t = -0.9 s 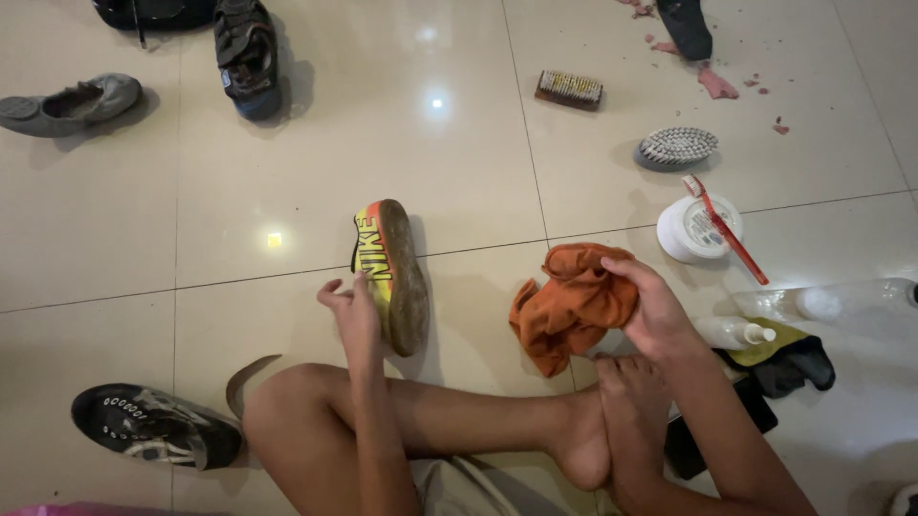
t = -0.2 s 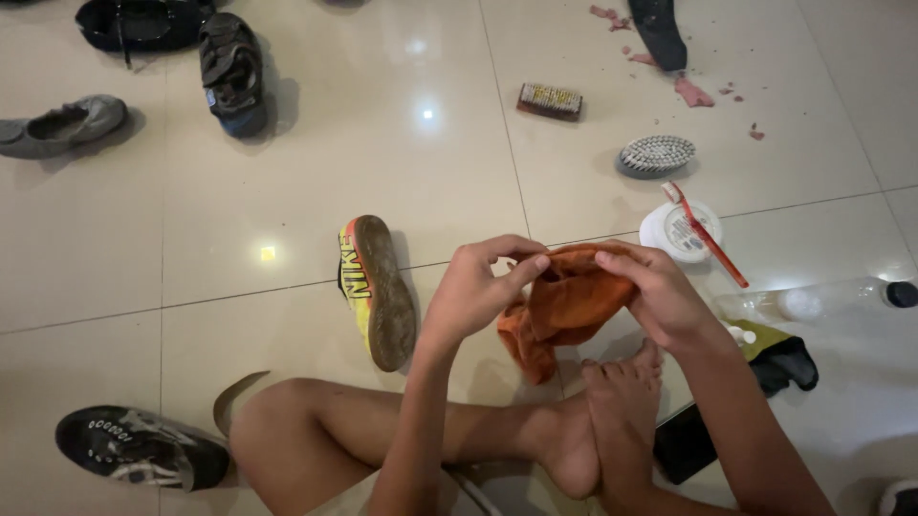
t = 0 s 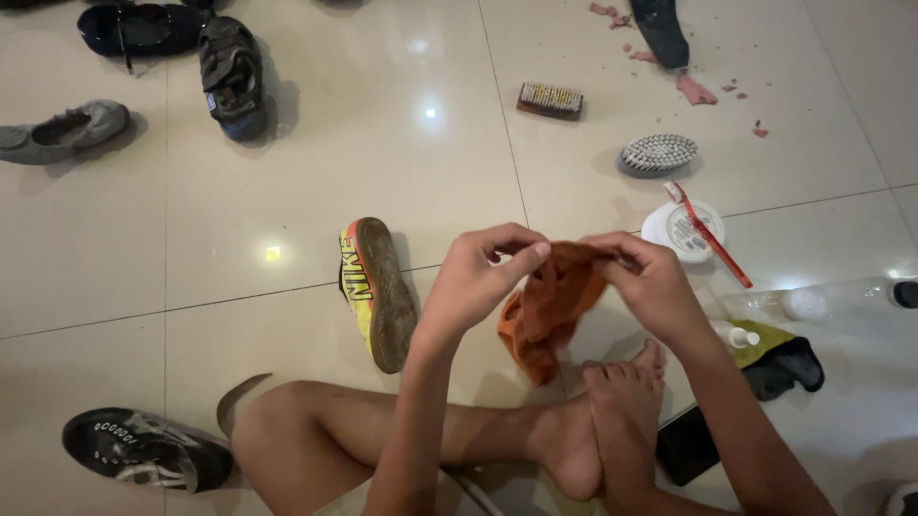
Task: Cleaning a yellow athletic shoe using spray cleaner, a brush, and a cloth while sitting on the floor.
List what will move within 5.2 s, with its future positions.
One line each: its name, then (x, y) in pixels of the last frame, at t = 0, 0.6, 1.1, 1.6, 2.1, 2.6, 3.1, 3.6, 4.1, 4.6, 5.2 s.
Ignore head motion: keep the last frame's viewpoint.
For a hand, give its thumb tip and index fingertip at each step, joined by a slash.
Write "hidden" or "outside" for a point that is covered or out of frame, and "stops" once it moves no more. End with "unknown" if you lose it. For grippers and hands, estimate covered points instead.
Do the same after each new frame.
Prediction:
orange cloth: (552, 305) (594, 253) (522, 206) (517, 126) (521, 268) (514, 243) stops
yellow Nike athletic shoe: (376, 294) (376, 294) (376, 294) (376, 294) (376, 294) (376, 294) (376, 294) (389, 284) (404, 283) (529, 269) (604, 301)
left hand: (549, 252)/(557, 246) (558, 184)/(566, 183) (388, 106)/(394, 106) (376, 197)/(375, 192) (471, 368)/(466, 365) (477, 375)/(467, 370) (368, 276)/(323, 272) (358, 241)/(359, 275) (379, 241)/(376, 273) (513, 244)/(508, 247) (535, 265)/(567, 269)
right hand: (593, 263)/(575, 246) (652, 191)/(650, 181) (672, 186)/(634, 157) (725, 192)/(683, 155) (644, 329)/(610, 309) (623, 340)/(616, 318) (613, 335)/(602, 319) (616, 338)/(604, 324) (615, 338)/(599, 325) (571, 318)/(582, 231) (589, 322)/(599, 237)

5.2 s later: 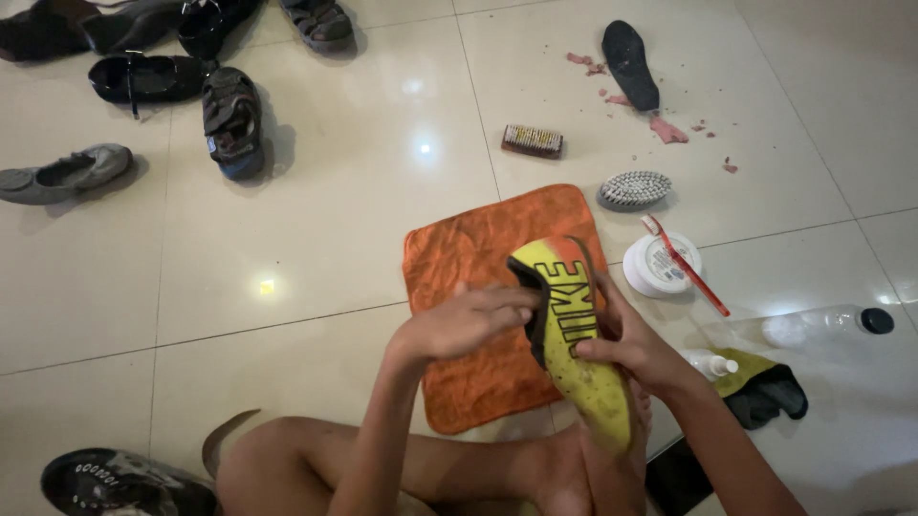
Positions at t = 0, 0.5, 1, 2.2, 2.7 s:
yellow Nike athletic shoe: (577, 334) (585, 339) (585, 336) (606, 299) (607, 298)
left hand: (514, 301)/(546, 304) (554, 340)/(546, 341) (553, 344)/(552, 346) (580, 317)/(568, 322) (571, 325)/(572, 337)
right hand: (571, 355)/(579, 272) (575, 332)/(577, 269) (577, 324)/(589, 263) (613, 275)/(607, 248) (609, 276)/(602, 252)

